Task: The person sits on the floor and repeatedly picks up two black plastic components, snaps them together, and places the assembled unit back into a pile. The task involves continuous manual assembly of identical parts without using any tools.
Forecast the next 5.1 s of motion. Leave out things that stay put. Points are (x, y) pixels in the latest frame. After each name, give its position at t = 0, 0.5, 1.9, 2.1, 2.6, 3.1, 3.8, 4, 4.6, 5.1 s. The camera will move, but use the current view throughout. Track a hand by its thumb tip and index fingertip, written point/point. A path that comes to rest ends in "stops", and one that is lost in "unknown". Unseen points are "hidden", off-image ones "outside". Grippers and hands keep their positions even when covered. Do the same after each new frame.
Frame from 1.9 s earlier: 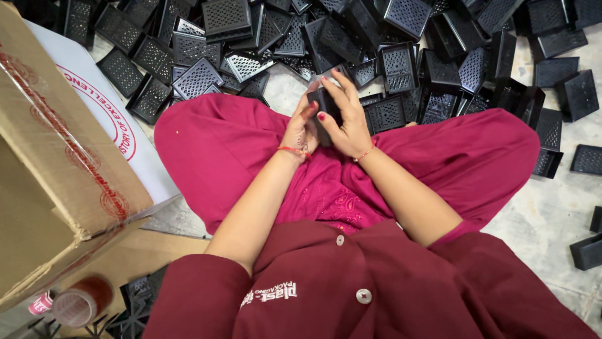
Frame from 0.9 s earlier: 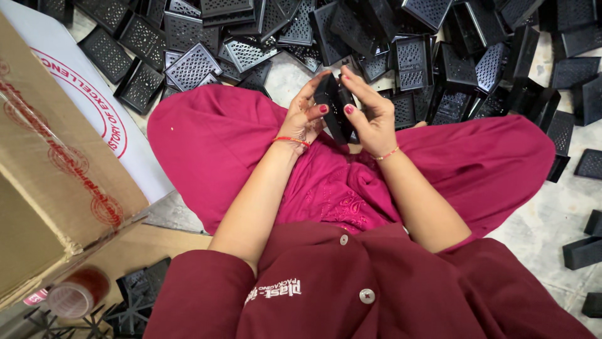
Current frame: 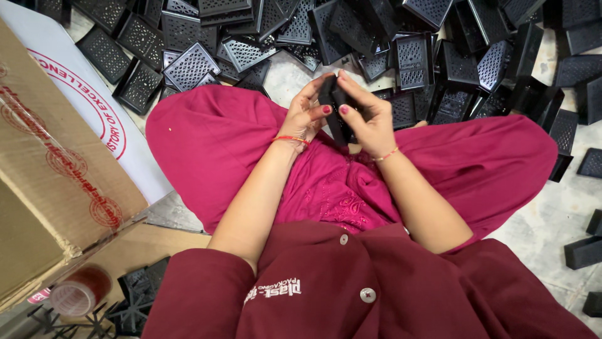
black plastic two-part case: (336, 108) (330, 107) (315, 83) (318, 83) outside hidden hidden hidden hidden hidden
black plastic case half: (352, 28) (352, 28) (352, 28) (352, 28) (352, 28) (347, 28) (280, 82) (277, 76) (283, 68) (322, 95)
black perforated plastic case half: (327, 35) (327, 35) (327, 35) (327, 35) (327, 35) (327, 35) (327, 35) (327, 35) (287, 6) (332, 90)
left hand: (329, 109)/(330, 75) (328, 113)/(326, 76) (290, 68)/(306, 56) (293, 69)/(304, 62) outside (8, 170)/outside (252, 57)/(268, 53) (240, 56)/(264, 51) (252, 48)/(271, 39) (317, 80)/(325, 44)
right hand: (345, 108)/(342, 80) (337, 109)/(331, 84) (329, 101)/(334, 83) (331, 93)/(335, 76) (341, 69)/(342, 59) (345, 61)/(353, 29) (308, 92)/(305, 86) (320, 61)/(319, 54) (305, 34)/outside (350, 98)/(338, 71)

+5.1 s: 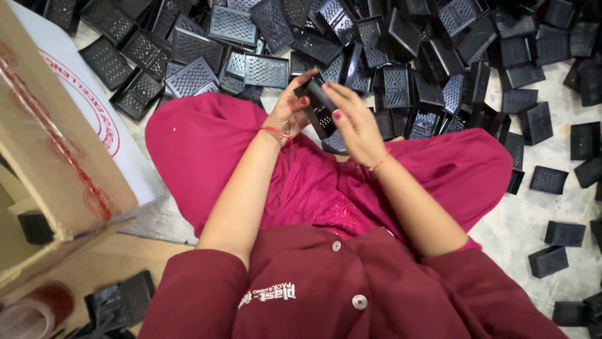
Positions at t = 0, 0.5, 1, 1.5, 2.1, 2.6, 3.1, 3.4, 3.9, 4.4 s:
black plastic case half: (312, 108) (312, 107) (316, 108) (302, 94) (309, 99) (281, 99) hidden hidden hidden hidden
black perforated plastic case half: (323, 102) (316, 106) (317, 108) (301, 101) (307, 102) (280, 100) hidden hidden hidden hidden
black plastic case half: (354, 64) (354, 64) (354, 64) (354, 64) (354, 64) (354, 64) (354, 64) (347, 77) (277, 91) (292, 88)
black perforated plastic case half: (374, 40) (374, 40) (374, 40) (374, 40) (374, 40) (374, 40) (374, 40) (374, 40) (374, 40) (335, 47)
left hand: (307, 98)/(313, 70) (306, 112)/(307, 78) (304, 108)/(305, 75) (275, 91)/(293, 71) (284, 78)/(294, 75) (248, 80)/(244, 74) (44, 131)/outside (286, 93)/(279, 66) (251, 77)/(285, 77) (284, 76)/(299, 70)
right hand: (337, 113)/(326, 90) (325, 123)/(314, 98) (315, 138)/(321, 92) (324, 116)/(328, 96) (314, 116)/(324, 95) (307, 125)/(306, 113) (324, 95)/(339, 73) (351, 86)/(355, 84) (317, 87)/(320, 74) (343, 68)/(348, 42)

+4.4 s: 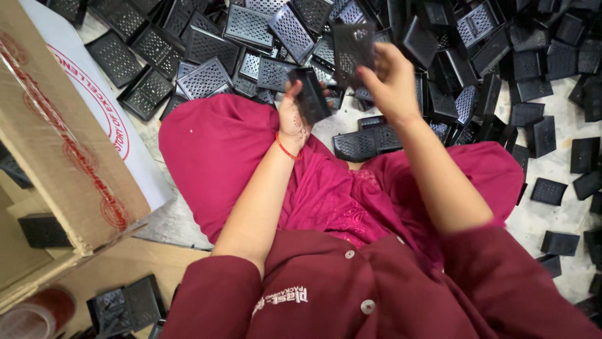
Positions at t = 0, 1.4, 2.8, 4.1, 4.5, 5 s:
black plastic case half: (309, 95) (338, 116) hidden hidden hidden hidden
black perforated plastic case half: (353, 55) (334, 115) hidden hidden hidden hidden
black plastic case half: hidden (374, 88) (362, 86) (309, 101) (325, 118) (329, 114)
black perforated plastic case half: hidden hidden hidden (339, 46) (335, 116) (334, 114)
left hand: (299, 80)/(313, 75) (325, 117)/(322, 84) unknown
right hand: (360, 76)/(366, 51) (327, 147)/(344, 95) (353, 96)/(360, 81) (348, 70)/(346, 44) (341, 128)/(345, 107) (342, 131)/(338, 105)

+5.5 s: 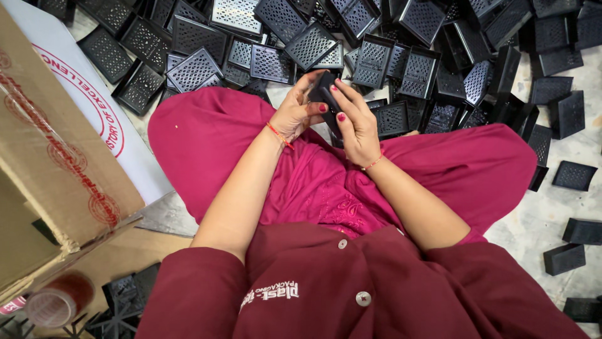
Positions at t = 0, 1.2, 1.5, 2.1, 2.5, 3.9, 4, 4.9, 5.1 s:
black plastic case half: (325, 105) (325, 106) (324, 109) (309, 84) (294, 87) hidden hidden hidden hidden
black perforated plastic case half: (330, 105) (330, 106) (329, 109) (310, 90) (296, 90) hidden hidden hidden hidden
black plastic case half: (372, 62) (372, 62) (372, 62) (372, 62) (372, 62) (366, 57) (327, 70) (296, 78) (322, 106)
black perforated plastic case half: hidden hidden hidden hidden hidden hidden hidden (334, 74) (346, 107)
left hand: (325, 108)/(325, 73) (322, 112)/(319, 77) (316, 106)/(317, 76) (282, 75)/(298, 58) (260, 82)/(267, 62) (316, 104)/(308, 66) (314, 100)/(302, 68) (276, 54)/(301, 57) (318, 84)/(330, 69)
right hand: (341, 114)/(332, 89) (339, 121)/(328, 99) (322, 139)/(324, 97) (328, 110)/(338, 85) (324, 112)/(337, 85) (347, 85)/(348, 83) (328, 99)/(328, 96) (352, 74)/(354, 62) (356, 97)/(360, 75)

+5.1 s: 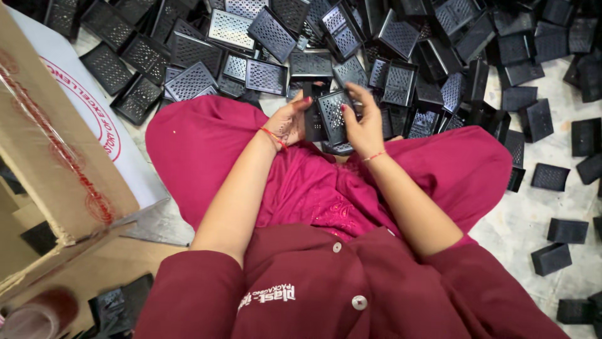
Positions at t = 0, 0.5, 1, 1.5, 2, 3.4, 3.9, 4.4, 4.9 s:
black perforated plastic case half: (334, 117) (320, 107) (321, 117) (320, 116) (316, 117) hidden hidden hidden hidden
black plastic case half: (310, 64) (310, 64) (310, 64) (310, 64) (310, 64) (302, 62) (309, 64) (276, 85) (309, 87)
black perforated plastic case half: (272, 34) (272, 34) (272, 34) (272, 34) (272, 34) (272, 34) (272, 34) (272, 34) (309, 64)
left hand: (307, 95)/(318, 82) (309, 117)/(310, 83) (312, 121)/(313, 85) (313, 123)/(313, 85) (311, 122)/(310, 88) outside (283, 75)/(276, 52) (258, 67)/(267, 66) (303, 80)/(292, 63)
right hand: (343, 107)/(346, 87) (321, 125)/(318, 97) (324, 126)/(317, 102) (325, 127)/(317, 104) (320, 125)/(312, 102) (309, 86)/(310, 57) (323, 69)/(324, 65) (290, 59)/(300, 27) (338, 76)/(328, 61)

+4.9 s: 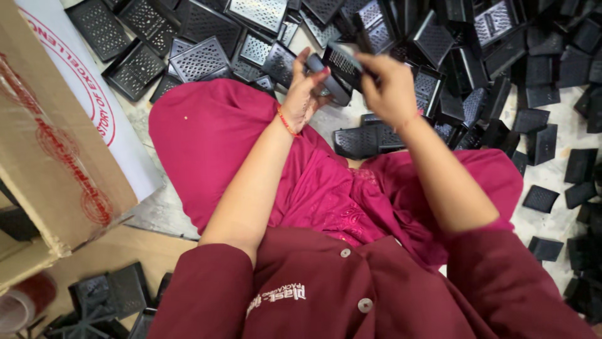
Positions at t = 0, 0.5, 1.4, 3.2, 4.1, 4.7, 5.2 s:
black plastic case half: (327, 80) (342, 108) (342, 112) hidden hidden hidden hidden
black perforated plastic case half: (344, 65) (351, 108) (349, 111) hidden hidden hidden hidden
black plastic case half: hidden (331, 78) (331, 78) (320, 82) (301, 75) (282, 75) (336, 112)
black perforated plastic case half: hidden hidden hidden hidden hidden (291, 49) (341, 114)
left hand: (324, 72)/(312, 49) (336, 115)/(341, 71) (337, 116)/(340, 75) outside (315, 69)/(272, 39) (278, 59)/(269, 37) (334, 115)/(336, 81)
right hand: (363, 75)/(355, 57) (350, 122)/(347, 95) (349, 121)/(343, 98) (330, 99)/(329, 95) (318, 89)/(315, 104) (291, 67)/(297, 38) (342, 127)/(348, 95)

